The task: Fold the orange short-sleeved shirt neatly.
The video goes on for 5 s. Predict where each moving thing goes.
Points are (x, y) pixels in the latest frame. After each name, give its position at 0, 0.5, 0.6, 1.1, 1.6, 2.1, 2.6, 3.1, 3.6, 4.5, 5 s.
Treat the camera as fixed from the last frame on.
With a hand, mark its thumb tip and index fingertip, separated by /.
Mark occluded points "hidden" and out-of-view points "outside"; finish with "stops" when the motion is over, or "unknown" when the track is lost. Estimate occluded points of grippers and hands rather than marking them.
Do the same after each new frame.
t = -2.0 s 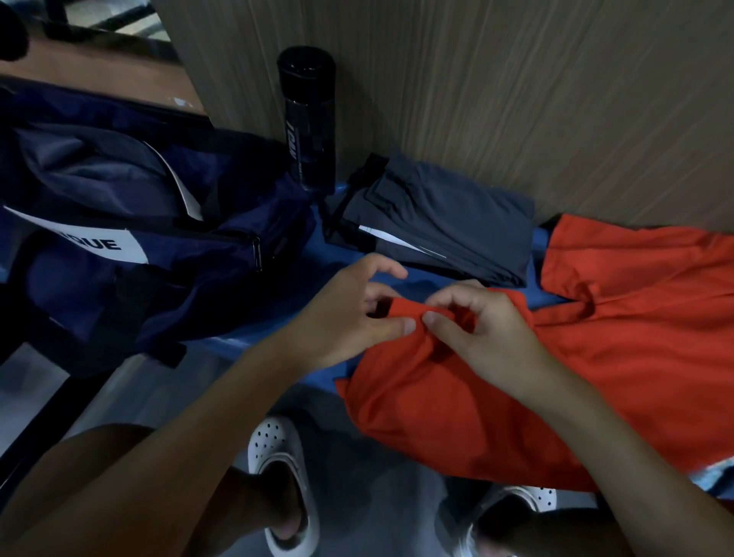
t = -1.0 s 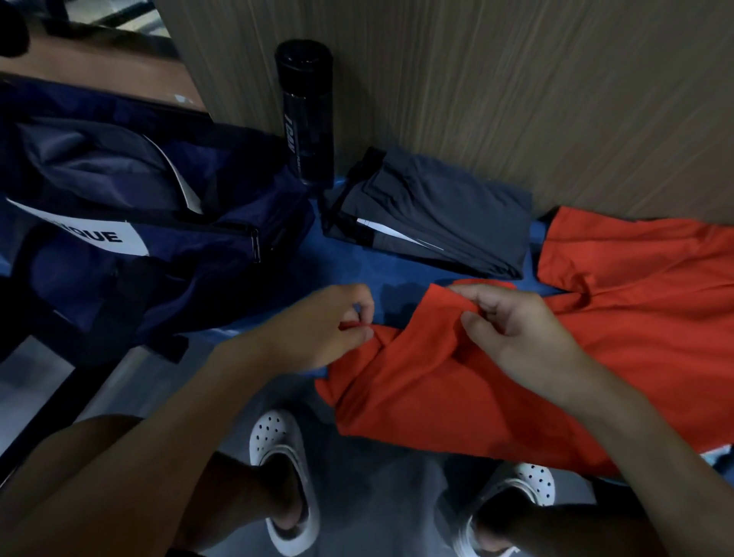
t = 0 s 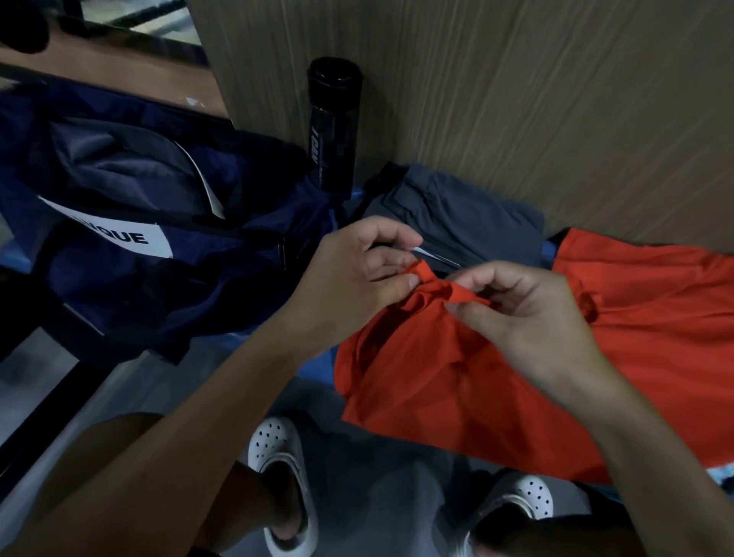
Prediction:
orange short-sleeved shirt: (631, 362) (645, 367) (646, 367) (654, 360) (659, 359) (655, 359) (636, 398) (648, 344) (602, 346) (588, 371) (611, 375)
left hand: (412, 286)/(418, 247) (415, 259)/(409, 248) (403, 258)/(414, 257) (445, 279)/(463, 271) (470, 298)/(472, 277) (458, 293)/(454, 288) (427, 317)/(416, 322) (361, 265)/(352, 276) (437, 373)/(440, 323) (711, 292)/(698, 260) (731, 286)/(727, 269)
right hand: (441, 310)/(445, 300) (458, 301)/(470, 289) (462, 297)/(453, 266) (461, 295)/(466, 288) (477, 261)/(473, 266) (458, 272)/(459, 257) (526, 198)/(536, 181) (446, 291)/(449, 257) (520, 401)/(533, 351) outside outside

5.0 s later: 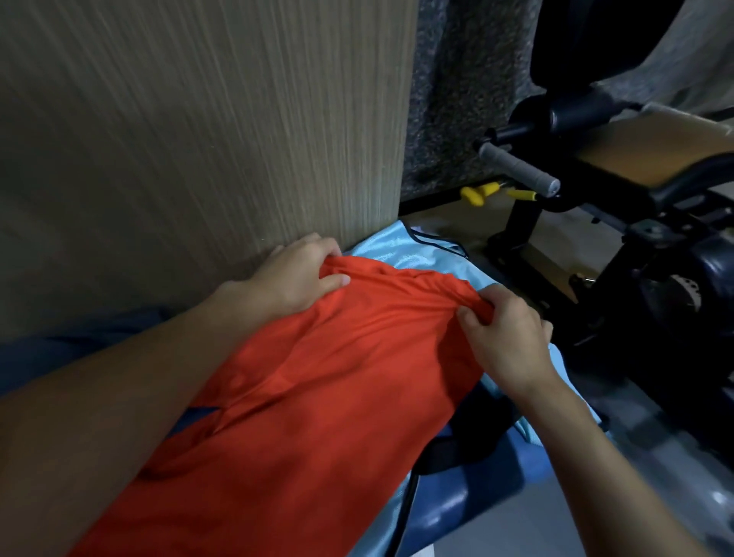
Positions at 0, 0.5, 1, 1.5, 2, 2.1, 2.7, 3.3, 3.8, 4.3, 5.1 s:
orange short-sleeved shirt: (292, 442) (324, 449) (321, 442) (334, 443) (303, 453) (295, 454) (299, 464) (285, 475) (295, 510) (286, 468) (316, 451)
left hand: (346, 279)/(340, 264) (397, 278)/(391, 267) (389, 277)/(381, 268) (325, 280)/(330, 267) (296, 289)/(290, 288) (323, 309)/(316, 307) (286, 332)/(271, 336) (275, 320)/(278, 306) (380, 470)/(369, 345) (265, 307)/(270, 301) (362, 273)/(364, 260)
right hand: (464, 303)/(470, 304) (514, 325)/(515, 307) (462, 294)/(462, 286) (480, 299)/(480, 275) (349, 293)/(339, 235) (347, 296)/(319, 249) (366, 280)/(373, 246) (423, 328)/(433, 309) (413, 333)/(408, 319) (329, 258)/(340, 233) (444, 291)/(444, 292)

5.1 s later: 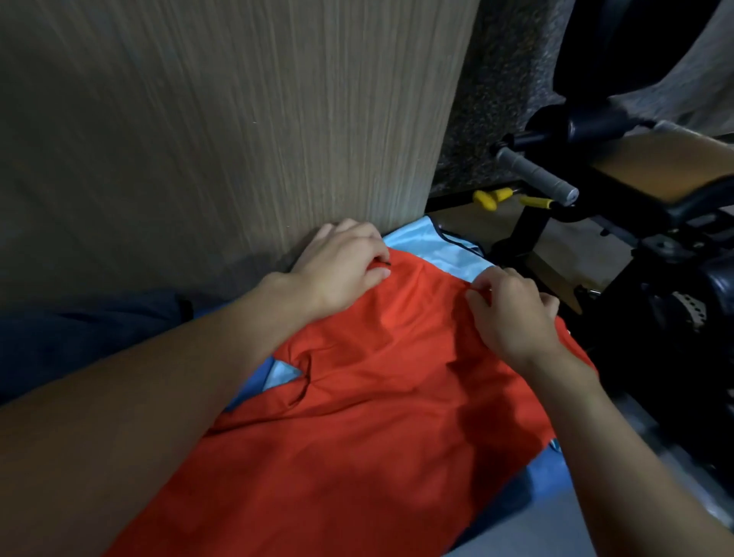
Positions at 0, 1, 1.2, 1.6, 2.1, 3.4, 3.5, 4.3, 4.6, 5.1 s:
orange short-sleeved shirt: (333, 448) (349, 426) (374, 430) (362, 452) (333, 448) (325, 484) (307, 496) (347, 472) (307, 466) (265, 484)
left hand: (389, 267)/(390, 254) (418, 249)/(421, 247) (436, 256)/(443, 247) (348, 284)/(324, 265) (339, 300)/(318, 295) (324, 401)/(324, 349) (311, 403)/(314, 359) outside/(64, 549) outside outside
right hand: (471, 291)/(470, 292) (555, 323)/(564, 327) (596, 324)/(597, 317) (488, 312)/(490, 296) (352, 242)/(371, 232) (342, 406)/(351, 342) (343, 453)/(353, 383) outside/(164, 508) (139, 459)/(144, 427) (181, 469)/(173, 459)

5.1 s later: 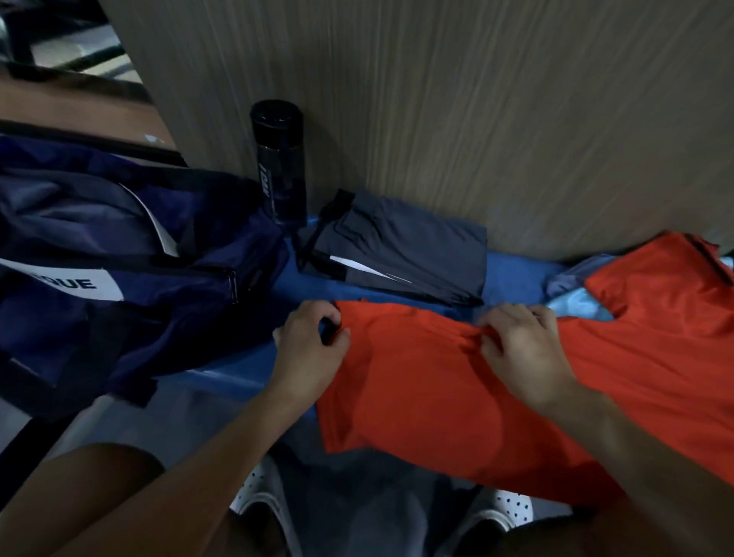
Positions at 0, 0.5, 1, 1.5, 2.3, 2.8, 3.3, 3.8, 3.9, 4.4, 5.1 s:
orange short-sleeved shirt: (585, 373) (610, 395) (621, 382) (628, 383) (555, 409) (565, 421) (573, 409) (601, 394) (599, 395) (613, 403) (559, 399)
left hand: (348, 330)/(342, 328) (341, 316)/(337, 346) (376, 324)/(375, 301) (351, 307)/(353, 304) (354, 333)/(345, 329) (367, 375)/(368, 343) (341, 300)/(340, 296) (374, 371)/(371, 333) (362, 380)/(365, 338) (386, 392)/(395, 346) (450, 416)/(474, 377)
right hand: (489, 340)/(482, 331) (501, 374)/(485, 371) (507, 350)/(506, 340) (517, 338)/(519, 348) (519, 316)/(522, 318) (541, 382)/(509, 347) (543, 313)/(538, 310) (491, 380)/(486, 333) (484, 393)/(481, 349) (496, 397)/(491, 355) (582, 320)/(587, 321)

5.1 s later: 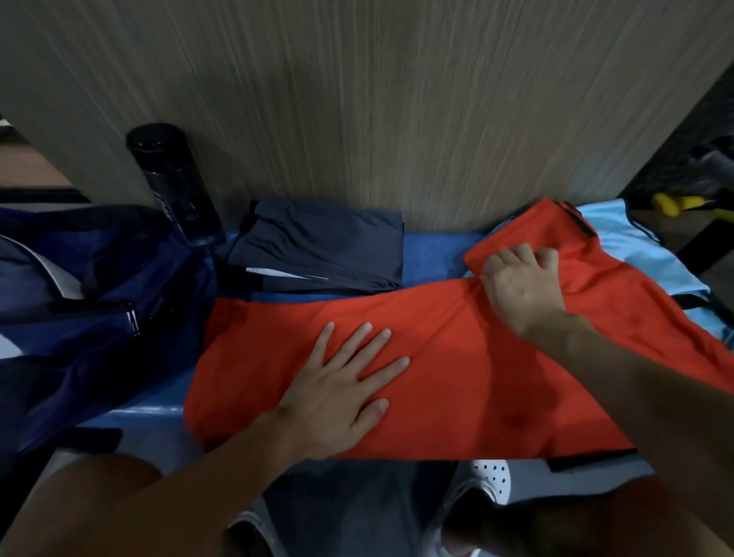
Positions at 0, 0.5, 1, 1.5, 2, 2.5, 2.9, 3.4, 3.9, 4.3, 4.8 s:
orange short-sleeved shirt: (482, 362) (459, 365) (467, 365) (484, 352) (483, 354) (470, 385) (428, 337) (491, 387) (518, 385) (517, 374) (415, 395)
left hand: (381, 399)/(400, 357) (381, 369)/(388, 324) (477, 250)/(467, 227) (524, 242)/(507, 232) (502, 219)/(501, 222) (537, 343)/(548, 328) (545, 363)/(558, 328) (666, 314)/(696, 288) (696, 325)/(693, 318) (661, 287)/(685, 288) (468, 323)/(480, 330)
right hand: (498, 283)/(500, 282) (465, 350)/(469, 315) (562, 224)/(587, 213) (561, 205)/(565, 209) (596, 201)/(589, 189) (667, 317)/(649, 310) (623, 348)/(592, 318) (732, 390)/outside outside outside (491, 429)/(486, 405)

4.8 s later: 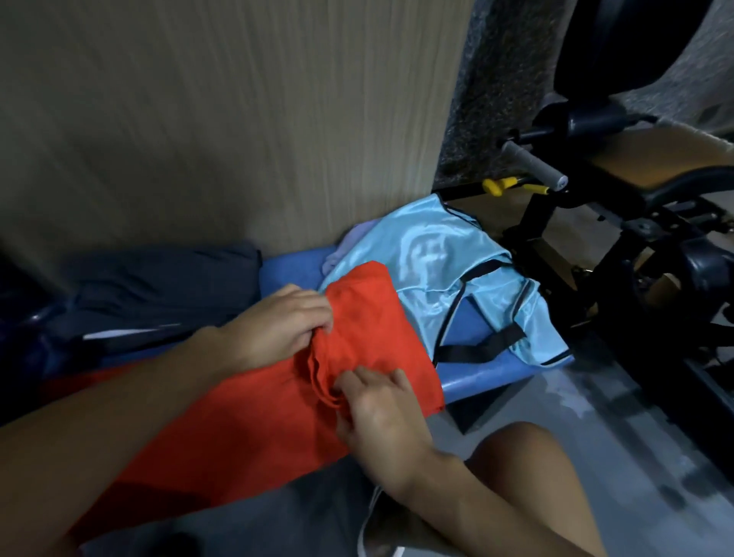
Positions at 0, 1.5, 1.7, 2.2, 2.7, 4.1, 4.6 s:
orange short-sleeved shirt: (270, 413) (262, 394) (254, 403) (238, 426) (220, 440) (178, 441) (261, 400)
left hand: (313, 333)/(326, 335) (228, 390)/(240, 354) (202, 419)/(216, 373) (63, 537)/(14, 554) (93, 530)/(84, 537) outside (212, 518)/(222, 460)
right hand: (340, 422)/(335, 402) (343, 398)/(346, 364) (346, 403)/(355, 371) (103, 417)/(94, 390) (59, 395)/(54, 387) (37, 364)/(19, 374) (235, 314)/(211, 323)

